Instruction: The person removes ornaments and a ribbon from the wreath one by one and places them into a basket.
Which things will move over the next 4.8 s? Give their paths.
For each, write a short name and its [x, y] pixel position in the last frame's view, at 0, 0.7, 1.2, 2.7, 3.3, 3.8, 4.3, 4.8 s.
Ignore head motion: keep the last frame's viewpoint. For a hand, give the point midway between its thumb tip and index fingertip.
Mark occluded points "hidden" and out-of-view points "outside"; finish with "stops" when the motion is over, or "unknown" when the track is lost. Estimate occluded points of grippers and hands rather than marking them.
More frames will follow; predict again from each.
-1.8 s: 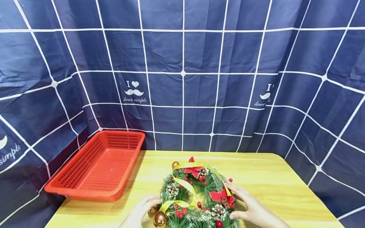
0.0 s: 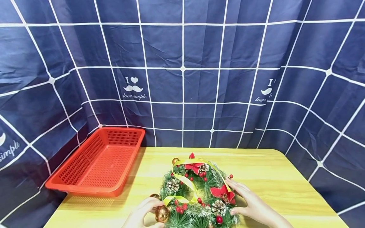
shiny gold ball ornament: [161, 214] [165, 220] [168, 221] [177, 216] [177, 208] [180, 207] [186, 219] [187, 213]
left hand: [169, 216] [170, 221] [171, 222] [184, 218] [184, 209] [188, 208] [194, 219] [194, 214]

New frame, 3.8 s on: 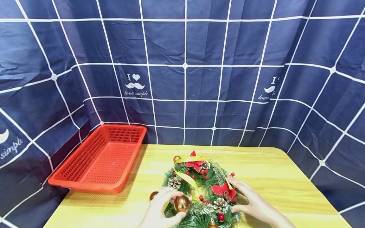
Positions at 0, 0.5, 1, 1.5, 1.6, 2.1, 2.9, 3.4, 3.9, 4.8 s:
shiny gold ball ornament: [182, 205] [189, 217] [189, 212] [180, 198] [177, 196] [163, 191] [137, 176] [115, 163] [99, 158] [102, 167]
left hand: [190, 206] [196, 217] [196, 212] [187, 200] [183, 198] [168, 192] [137, 177] [108, 165] [95, 160] [102, 168]

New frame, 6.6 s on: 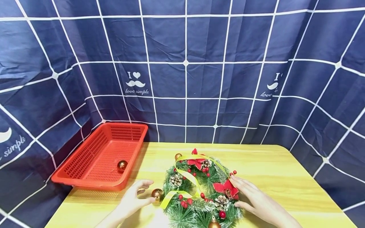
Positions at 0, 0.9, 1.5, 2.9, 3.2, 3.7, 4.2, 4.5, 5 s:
shiny gold ball ornament: [157, 195] [157, 195] [157, 192] [160, 189] [162, 189] [163, 187] [164, 186] [163, 184] [150, 174]
left hand: [158, 193] [161, 198] [161, 194] [164, 191] [167, 191] [168, 189] [168, 187] [167, 186] [153, 175]

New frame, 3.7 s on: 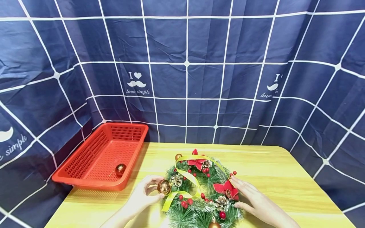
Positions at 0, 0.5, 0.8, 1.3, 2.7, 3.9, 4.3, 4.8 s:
shiny gold ball ornament: [164, 187] [164, 186] [163, 183] [151, 174] [107, 163] [116, 178] stops
left hand: [168, 189] [168, 187] [167, 186] [154, 174] [109, 164] [110, 166] [110, 166] [124, 167]

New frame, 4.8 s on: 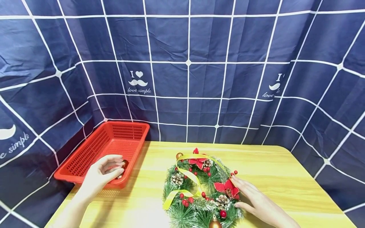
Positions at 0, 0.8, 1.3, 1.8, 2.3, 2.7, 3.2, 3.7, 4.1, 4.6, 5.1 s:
matte copper ball ornament: [215, 225] [215, 225] [215, 225] [215, 225] [215, 225] [215, 225] [215, 226] [215, 226] [216, 226] [217, 225] [223, 224]
left hand: [125, 165] [154, 178] [176, 186] [192, 196] [208, 212] [217, 220] [221, 227] [222, 226] [221, 226] [222, 226] [227, 225]

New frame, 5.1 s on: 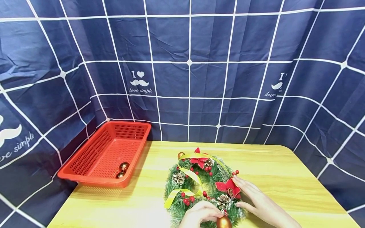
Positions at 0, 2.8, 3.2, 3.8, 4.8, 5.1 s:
matte copper ball ornament: [224, 223] hidden hidden [191, 225] [166, 194] [159, 187]

